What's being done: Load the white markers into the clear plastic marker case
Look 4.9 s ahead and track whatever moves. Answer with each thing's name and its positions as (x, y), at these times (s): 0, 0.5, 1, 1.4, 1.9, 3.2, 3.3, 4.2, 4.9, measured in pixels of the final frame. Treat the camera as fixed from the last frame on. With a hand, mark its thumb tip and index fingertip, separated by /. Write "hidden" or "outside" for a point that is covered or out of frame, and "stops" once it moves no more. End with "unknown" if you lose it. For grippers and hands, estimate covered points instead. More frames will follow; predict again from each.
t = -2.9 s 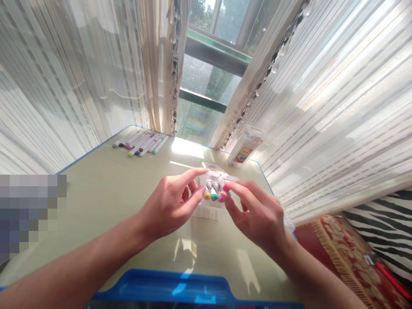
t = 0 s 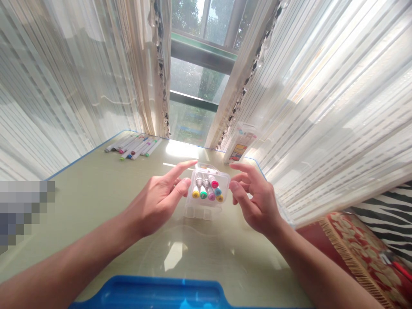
clear plastic marker case: (208, 186) (208, 187) (208, 188) (210, 189) (210, 188) (212, 184) (216, 180) (192, 167) (188, 186)
white marker with red cap: (214, 183) (214, 183) (215, 184) (216, 181) (216, 175) (222, 175) (227, 170) (198, 150) hidden
left hand: (191, 177)/(197, 164) (193, 176)/(197, 167) (194, 178)/(198, 169) (195, 177)/(199, 167) (198, 172)/(198, 163) (186, 167)/(201, 162) (182, 168)/(199, 160) (192, 186)/(176, 150) (178, 196)/(184, 148)
right hand: (230, 183)/(229, 169) (212, 208)/(220, 163) (213, 209)/(220, 162) (208, 212)/(216, 166) (221, 212)/(209, 166) (215, 200)/(223, 178) (217, 196)/(228, 181) (189, 188)/(216, 187) (187, 224)/(199, 169)

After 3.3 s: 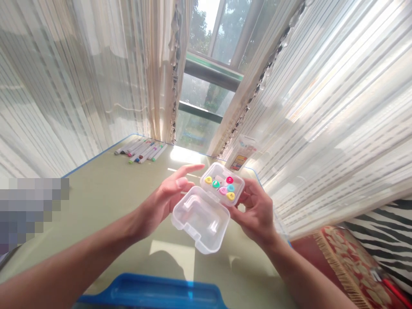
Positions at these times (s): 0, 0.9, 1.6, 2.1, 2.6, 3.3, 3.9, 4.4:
clear plastic marker case: (219, 189) (201, 177) (197, 194) (209, 193) (216, 210) (214, 241) (218, 241) (224, 234)
white marker with red cap: (230, 180) (208, 162) hidden hidden hidden hidden hidden hidden
left hand: (193, 177)/(205, 169) (201, 193)/(187, 160) (189, 202)/(194, 158) (202, 195)/(203, 165) (220, 185)/(219, 166) (212, 205)/(223, 185) (215, 215)/(224, 191) (223, 241)/(232, 206)
right hand: (220, 203)/(230, 190) (195, 194)/(220, 195) (192, 228)/(205, 177) (192, 214)/(210, 196) (223, 197)/(221, 175) (229, 218)/(229, 187) (230, 223)/(233, 190) (218, 250)/(244, 194)

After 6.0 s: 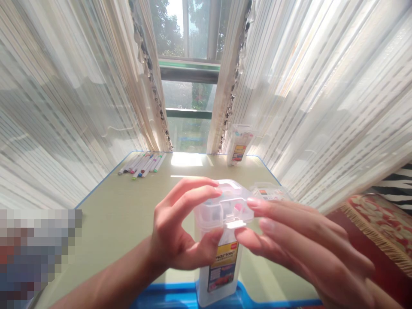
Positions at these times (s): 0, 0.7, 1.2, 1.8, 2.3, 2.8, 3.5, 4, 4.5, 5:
clear plastic marker case: (220, 243) (225, 222) (221, 207) (214, 203) (214, 194) (206, 184) (201, 188) (205, 196) (198, 189) (201, 188)
left hand: (225, 231)/(226, 197) (235, 247)/(230, 220) (227, 217)/(221, 184) (212, 186)/(207, 168) (207, 177)/(212, 174) (191, 164)/(204, 163) (199, 170)/(201, 167) (199, 179)/(212, 169) (197, 170)/(203, 170) (199, 168)/(202, 169)
right hand: (237, 231)/(252, 220) (232, 245)/(230, 184) (227, 222)/(231, 167) (214, 194)/(217, 172) (226, 184)/(210, 183) (213, 200)/(205, 200) (205, 218)/(201, 200) (214, 227)/(196, 205) (215, 201)/(199, 201) (212, 214)/(199, 202)

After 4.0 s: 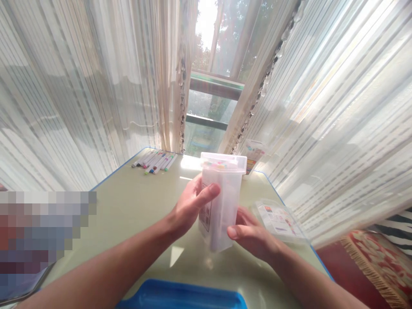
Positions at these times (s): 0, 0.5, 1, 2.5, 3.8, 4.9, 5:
clear plastic marker case: (220, 201) (213, 193) (216, 192) (228, 189) (221, 182) (235, 205) (237, 198)
left hand: (221, 183)/(228, 177) (217, 175)/(218, 176) (218, 174)/(217, 175) (227, 183)/(221, 178) (233, 203)/(223, 174) (244, 228)/(233, 192) (244, 221)/(232, 188)
right hand: (227, 231)/(208, 208) (229, 208)/(211, 205) (224, 219)/(210, 206) (229, 209)/(222, 191) (233, 201)/(227, 189) unknown

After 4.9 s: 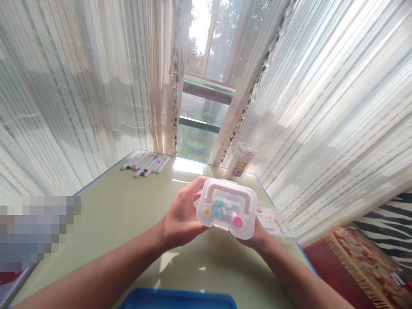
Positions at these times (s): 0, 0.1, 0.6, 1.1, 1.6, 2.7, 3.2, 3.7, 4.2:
clear plastic marker case: (227, 207) (228, 199) (220, 185) (234, 200) (233, 198) (198, 171) (198, 173) (207, 182) (218, 181)
white marker with red cap: (237, 221) (239, 214) (242, 214) (245, 215) (244, 212) hidden hidden hidden hidden
left hand: (234, 229)/(224, 194) (234, 222)/(224, 190) (225, 209)/(216, 183) (228, 224)/(221, 193) (227, 222)/(221, 192) (199, 162)/(200, 171) (199, 162)/(199, 169) (223, 195)/(209, 183) (229, 203)/(221, 185)

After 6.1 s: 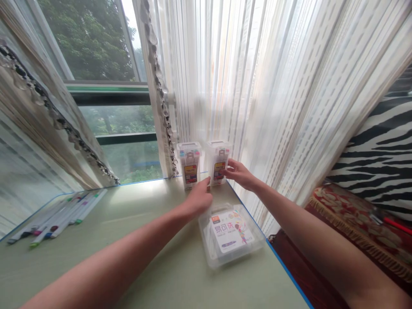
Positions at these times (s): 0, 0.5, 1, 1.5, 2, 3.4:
flat clear plastic box with label: (230, 234) (230, 234) (230, 234) (230, 234) (230, 234) (178, 230)
left hand: (221, 184)/(220, 179) (222, 185)/(219, 179) (220, 186)/(217, 180) (215, 202)/(212, 190) (158, 272)/(168, 240) unknown

